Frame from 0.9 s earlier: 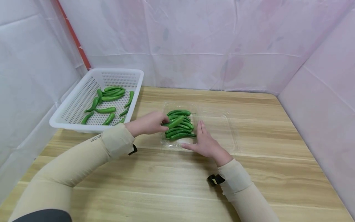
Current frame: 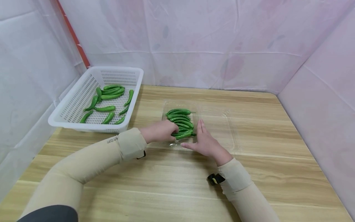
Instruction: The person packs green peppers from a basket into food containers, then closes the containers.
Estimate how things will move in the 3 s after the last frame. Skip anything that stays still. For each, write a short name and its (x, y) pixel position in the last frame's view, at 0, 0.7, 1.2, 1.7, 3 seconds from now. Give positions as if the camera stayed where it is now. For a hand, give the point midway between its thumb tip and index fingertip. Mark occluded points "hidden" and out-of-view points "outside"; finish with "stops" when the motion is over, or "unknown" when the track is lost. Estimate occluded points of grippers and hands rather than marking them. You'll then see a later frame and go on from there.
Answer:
left hand: (180, 140) (184, 138) (181, 128) (135, 104) (119, 126)

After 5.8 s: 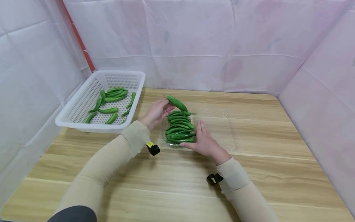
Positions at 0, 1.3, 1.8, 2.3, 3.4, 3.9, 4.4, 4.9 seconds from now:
left hand: (175, 101) (179, 109) (178, 110) (175, 103) (128, 116) (129, 120) stops

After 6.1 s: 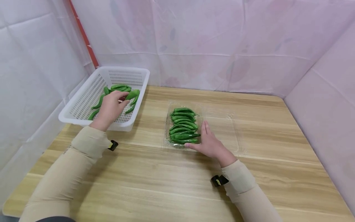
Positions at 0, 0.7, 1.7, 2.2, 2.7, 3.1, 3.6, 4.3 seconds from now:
green pepper: (131, 95) (171, 105) (186, 117) (188, 116) (187, 118) (185, 118) stops
left hand: (133, 97) (174, 106) (188, 115) (188, 117) (188, 118) (183, 111) (127, 102) (119, 109)

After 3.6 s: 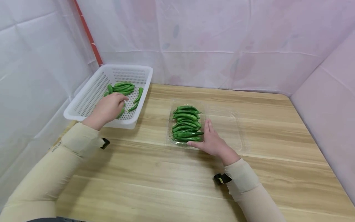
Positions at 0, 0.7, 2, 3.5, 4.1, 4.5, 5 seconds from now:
green pepper: (121, 113) (121, 113) (119, 111) (163, 99) (188, 111) (190, 112) (192, 113)
left hand: (130, 99) (123, 107) (122, 107) (167, 100) (190, 112) (188, 118) (189, 117)

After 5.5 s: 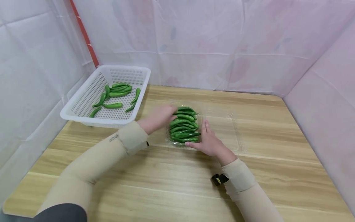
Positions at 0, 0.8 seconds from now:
left hand: (181, 116) (112, 68)

